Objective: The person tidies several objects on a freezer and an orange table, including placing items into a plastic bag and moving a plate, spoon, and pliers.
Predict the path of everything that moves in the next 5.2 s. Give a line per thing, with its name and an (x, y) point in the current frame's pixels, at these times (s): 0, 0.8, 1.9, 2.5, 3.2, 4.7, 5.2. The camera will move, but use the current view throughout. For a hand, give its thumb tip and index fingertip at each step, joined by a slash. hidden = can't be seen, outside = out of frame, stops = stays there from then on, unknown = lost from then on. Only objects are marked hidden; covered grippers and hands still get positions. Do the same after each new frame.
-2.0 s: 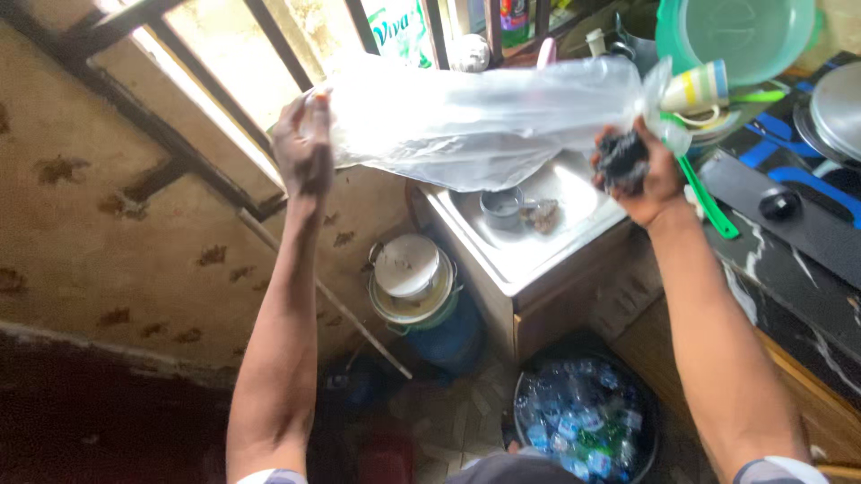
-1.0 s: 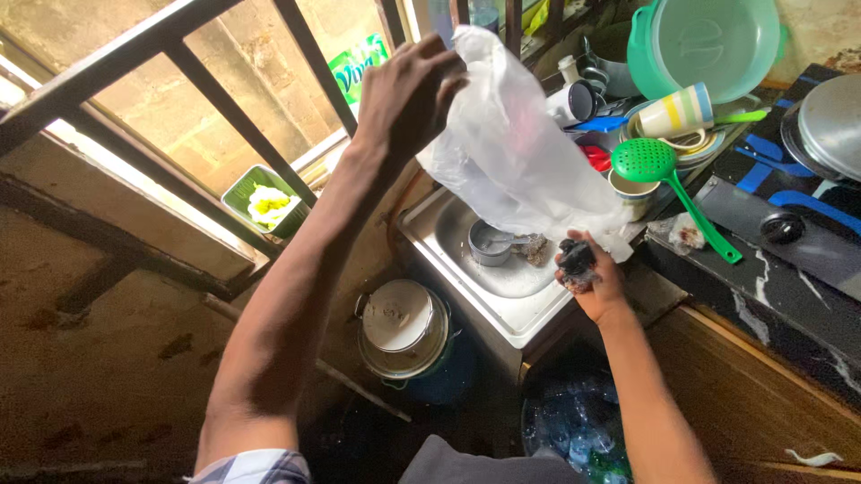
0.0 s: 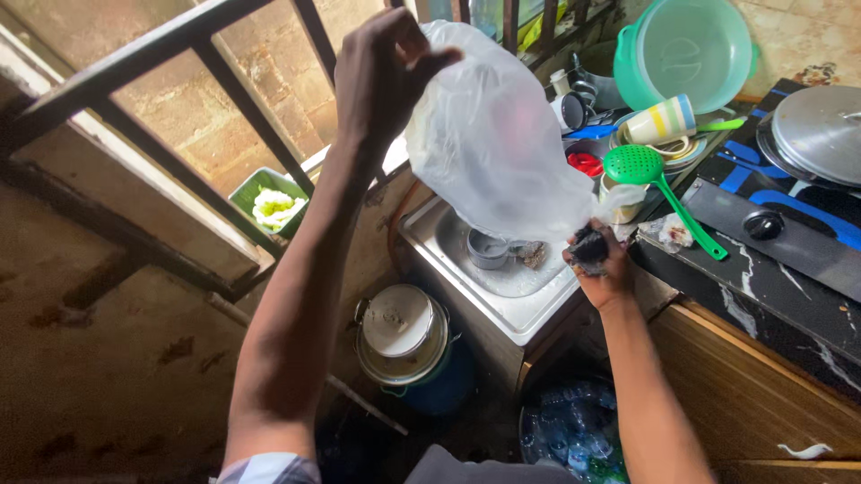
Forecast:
translucent white plastic bag: (495, 141) (491, 175) (762, 404) (662, 436) (732, 400) (645, 301) (638, 294)
small crumpled black wad: (588, 249) (605, 227) hidden hidden hidden hidden hidden
crumpled whitish wrapper: (669, 231) (669, 231) (669, 231) (669, 231) (669, 231) (669, 231) (652, 131)
left hand: (453, 64)/(428, 60) (382, 107)/(387, 109) (733, 435)/(745, 424) (715, 446)/(725, 432) (733, 349)/(720, 368) (605, 271)/(609, 285) (608, 262)/(615, 277)
right hand: (591, 224)/(587, 221) (628, 197)/(623, 199) (684, 475)/(698, 458) (661, 439)/(655, 430) (779, 401)/(783, 395) (651, 250)/(647, 251) (617, 179)/(607, 169)

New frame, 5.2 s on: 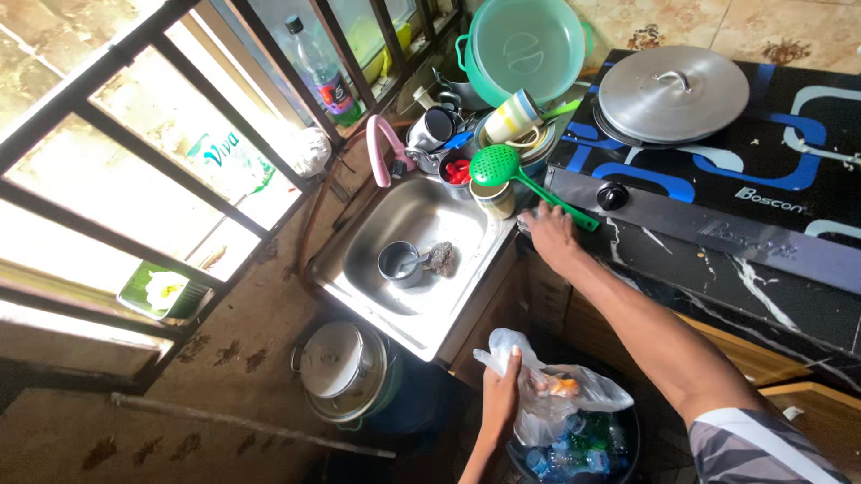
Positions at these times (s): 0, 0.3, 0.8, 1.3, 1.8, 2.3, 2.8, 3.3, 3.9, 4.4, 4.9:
translucent white plastic bag: (549, 390) (548, 379) (561, 375) (639, 419) (801, 481) outside outside outside outside (723, 430) outside
crumpled whitish wrapper: (527, 222) (544, 230) hidden hidden hidden hidden hidden hidden hidden hidden hidden
left hand: (514, 351)/(525, 365) (508, 335)/(519, 348) (543, 336)/(552, 344) (620, 370)/(625, 382) (759, 438)/(760, 455) (792, 445)/(789, 460) (765, 436)/(760, 447) (737, 466)/(739, 476) outside outside outside
right hand: (537, 223)/(527, 210) (565, 237)/(557, 232) (549, 364)/(544, 364) (777, 414)/(777, 413) outside outside outside outside outside (719, 478)/(702, 471) outside

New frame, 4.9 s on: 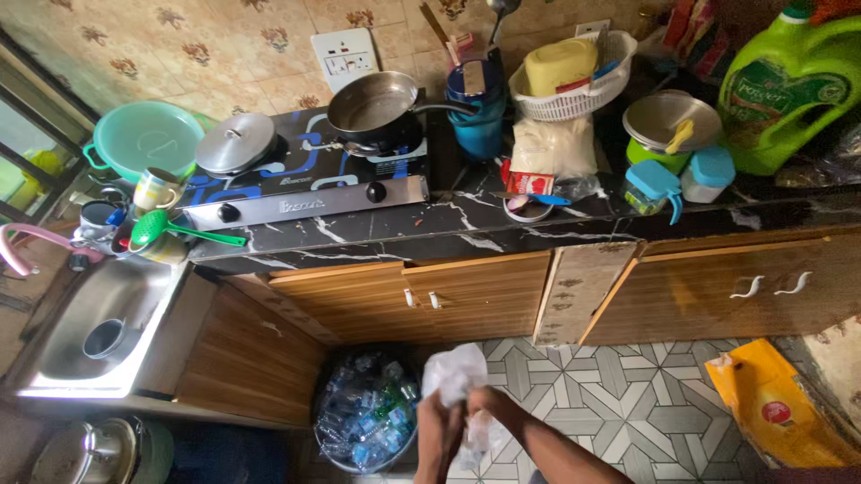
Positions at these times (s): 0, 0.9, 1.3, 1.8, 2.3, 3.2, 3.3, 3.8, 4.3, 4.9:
translucent white plastic bag: (460, 390) (496, 367) (478, 368) (430, 402) (369, 470) (428, 406) (424, 411) (386, 465) outside outside
small green seasoning cube: hidden (610, 184) (568, 236) (517, 300) (465, 364) hidden hidden hidden hidden hidden
left hand: (459, 400)/(462, 395) (467, 359)/(479, 376) (437, 350)/(452, 373) (377, 413)/(395, 426) (363, 442)/(385, 451) (387, 423)/(409, 433) (389, 430)/(408, 436) outside outside outside
right hand: (445, 391)/(433, 386) (620, 197)/(607, 178) (511, 337)/(502, 345) (440, 402)/(429, 394) (463, 375)/(459, 357) (478, 111)/(478, 108) (478, 113)/(475, 113) (423, 353)/(417, 338) outside outside

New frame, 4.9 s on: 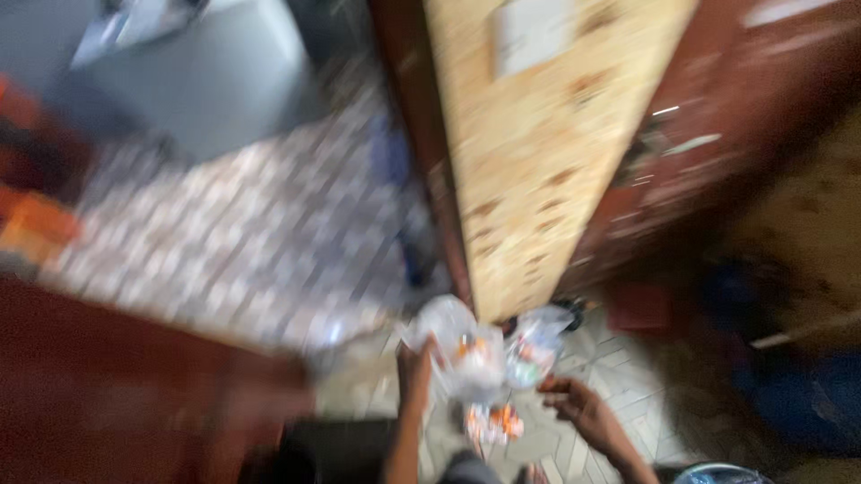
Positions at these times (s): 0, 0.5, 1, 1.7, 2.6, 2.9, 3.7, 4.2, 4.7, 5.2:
translucent white plastic bag: (457, 350) (322, 382) (225, 295) (178, 142) (138, 24) outside outside outside outside outside
left hand: (431, 337)/(434, 351) (291, 372)/(300, 375) (221, 283)/(233, 284) (168, 139)/(180, 150) (121, 15)/(131, 23) outside outside outside outside outside
right hand: (551, 400)/(543, 389) (443, 356)/(439, 353) (285, 243)/(282, 260) (207, 120)/(214, 136) (193, 42)/(208, 50) outside outside outside outside outside

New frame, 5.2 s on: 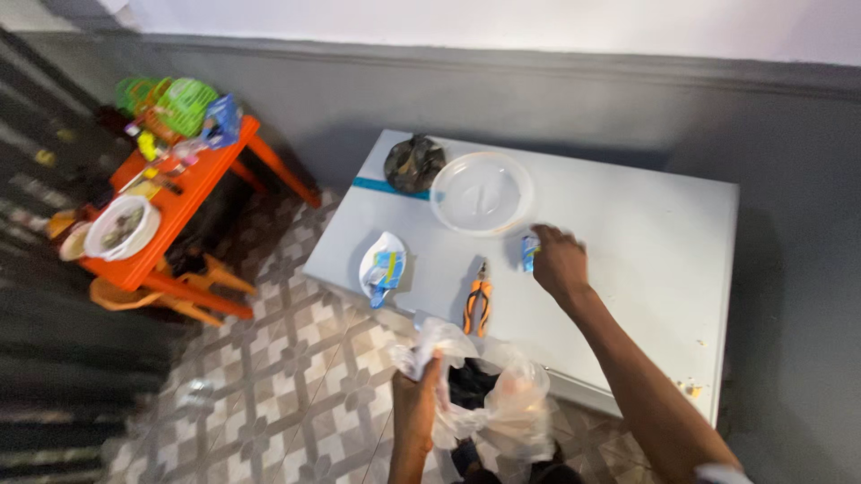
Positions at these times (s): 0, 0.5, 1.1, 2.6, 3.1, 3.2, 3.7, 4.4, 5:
translucent white plastic bag: (484, 393) (462, 361) (408, 387) (348, 377) (332, 380) (331, 380) (354, 392) (478, 426) (553, 456)
loose black plastic bag: (471, 383) (462, 374) hidden (330, 367) (320, 370) (324, 372) (343, 378) (455, 412) (552, 440)
blue and yellow sachet: (531, 251) (543, 292) hidden (334, 388) hidden hidden hidden hidden hidden
blue and yellow sachet: (386, 268) (386, 268) (386, 268) (379, 233) (346, 337) (338, 365) (352, 403) (466, 438) (545, 461)
left hand: (440, 353)/(446, 358) (442, 334)/(447, 343) (419, 376)/(417, 372) (308, 373)/(320, 378) (303, 360)/(313, 360) (311, 363)/(321, 359) (328, 378)/(338, 377) (446, 407)/(452, 397) (525, 441)/(531, 447)
right hand: (533, 257)/(533, 235) (555, 287)/(554, 282) (408, 403)/(396, 392) (404, 244)/(405, 244) (379, 348)/(377, 334) (367, 377)/(355, 367) (377, 412)/(361, 415) (471, 444)/(464, 430) (686, 368)/(679, 365)

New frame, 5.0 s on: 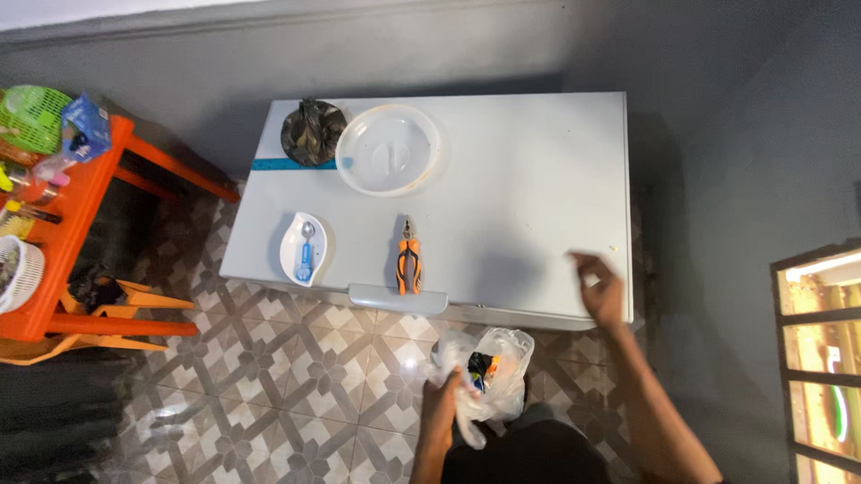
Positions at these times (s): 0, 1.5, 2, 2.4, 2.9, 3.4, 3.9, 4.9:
translucent white plastic bag: (484, 376) (567, 350) (540, 356) (514, 335) (475, 339) (471, 330) (461, 339) (387, 346)
loose black plastic bag: (479, 363) hidden (533, 339) (500, 322) (470, 325) (462, 317) (458, 331) (377, 338)
orange and black pliers: (409, 257) (409, 257) (409, 257) (409, 257) (409, 257) (409, 257) (409, 257) (434, 207)
left hand: (457, 371)/(464, 375) (537, 327)/(553, 349) (504, 336)/(504, 341) (485, 319)/(482, 328) (446, 328)/(450, 350) (443, 327)/(442, 331) (430, 341)/(430, 345) (352, 344)/(359, 348)
right hand: (579, 267)/(573, 265) (605, 308)/(582, 286) (584, 341)/(564, 323) (573, 248)/(559, 226) (557, 140)/(554, 115) (498, 300)/(479, 289) (490, 256)/(477, 242) (422, 229)/(441, 201)

